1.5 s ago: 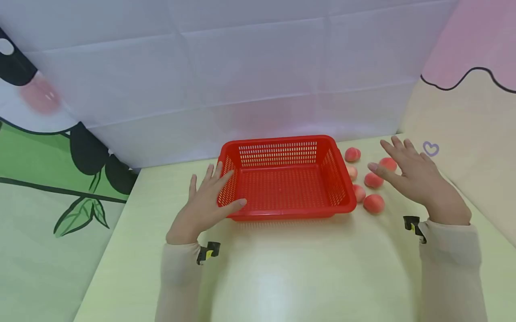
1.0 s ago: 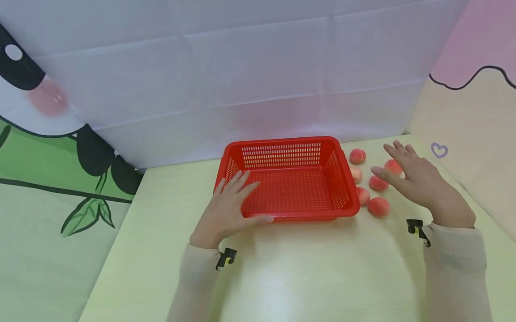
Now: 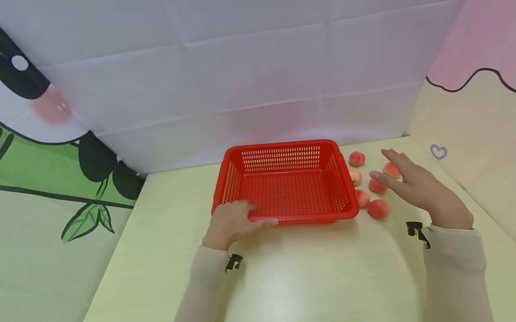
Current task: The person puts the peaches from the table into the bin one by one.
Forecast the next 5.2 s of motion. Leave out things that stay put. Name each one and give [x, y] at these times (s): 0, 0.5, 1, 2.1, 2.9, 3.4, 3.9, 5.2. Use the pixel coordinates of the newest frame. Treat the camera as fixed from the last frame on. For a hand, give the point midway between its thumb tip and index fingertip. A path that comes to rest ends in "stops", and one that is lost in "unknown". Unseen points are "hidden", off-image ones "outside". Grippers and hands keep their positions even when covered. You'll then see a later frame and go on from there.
pink-red peach: [378, 209] [378, 209] [378, 209] [378, 209] [376, 209] [378, 209] [383, 203] [373, 169]
right hand: [370, 163] [365, 164] [364, 182] [357, 214] [356, 214] [360, 214] [365, 206] [351, 170]

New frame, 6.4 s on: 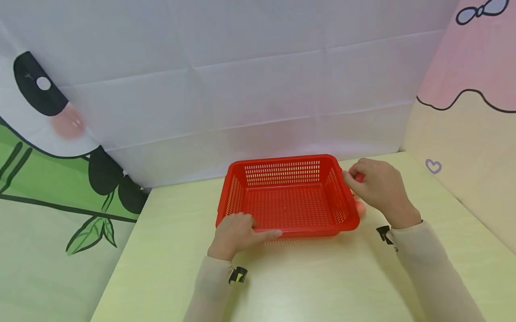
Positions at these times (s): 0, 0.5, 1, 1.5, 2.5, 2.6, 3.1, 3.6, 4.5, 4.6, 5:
pink-red peach: [360, 178] [336, 164] [314, 162] [301, 162] [275, 169] [275, 170] [270, 171] [266, 174] [255, 179] stops
right hand: [342, 178] [319, 166] [300, 165] [289, 166] [268, 175] [268, 174] [265, 174] [259, 180] [244, 184] [242, 185] [239, 181]

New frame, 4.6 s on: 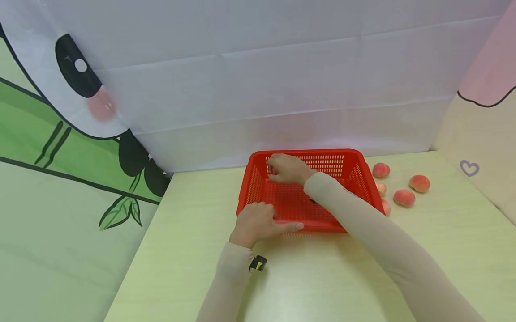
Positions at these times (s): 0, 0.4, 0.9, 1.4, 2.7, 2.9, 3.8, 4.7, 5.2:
pink-red peach: [275, 171] [273, 172] [272, 172] [271, 173] [271, 178] stops

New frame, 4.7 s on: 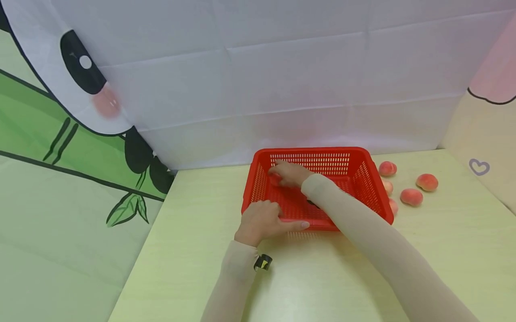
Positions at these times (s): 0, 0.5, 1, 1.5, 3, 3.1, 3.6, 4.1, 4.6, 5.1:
right hand: [265, 180] [265, 176] [270, 162] [324, 142] [400, 165] [397, 170] [391, 188] [388, 193] stops

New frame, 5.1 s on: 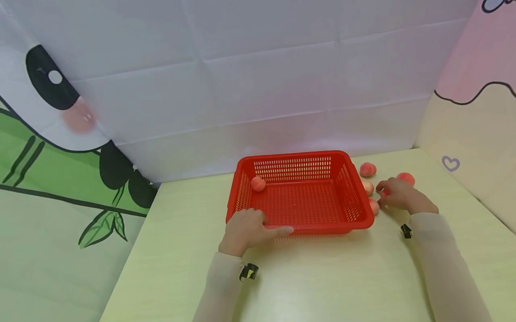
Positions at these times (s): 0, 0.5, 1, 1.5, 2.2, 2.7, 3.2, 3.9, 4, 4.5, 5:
pink-red peach: [387, 193] [387, 194] [386, 194] [387, 193] [387, 189] [388, 184] [390, 181] [395, 169] [396, 167] [399, 169] [403, 177]
right hand: [369, 197] [371, 197] [372, 198] [373, 197] [370, 195] [374, 193] [376, 188] [376, 176] [376, 174] [375, 170] [376, 174]

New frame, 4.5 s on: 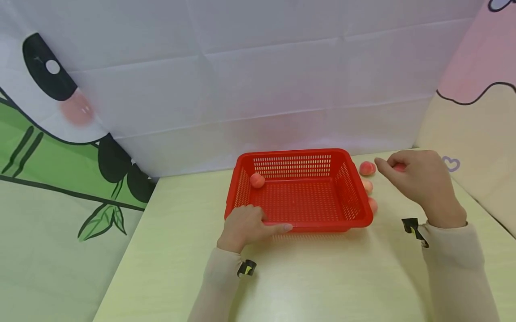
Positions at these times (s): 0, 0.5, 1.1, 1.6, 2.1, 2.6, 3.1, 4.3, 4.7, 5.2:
pink-red peach: [400, 168] [405, 177] [405, 187] [415, 198] [407, 188] [356, 156] [333, 143] [290, 144] [281, 149] [271, 156]
right hand: [375, 169] [376, 174] [375, 184] [380, 193] [370, 183] [334, 156] [311, 145] [276, 149] [269, 156] [261, 161]

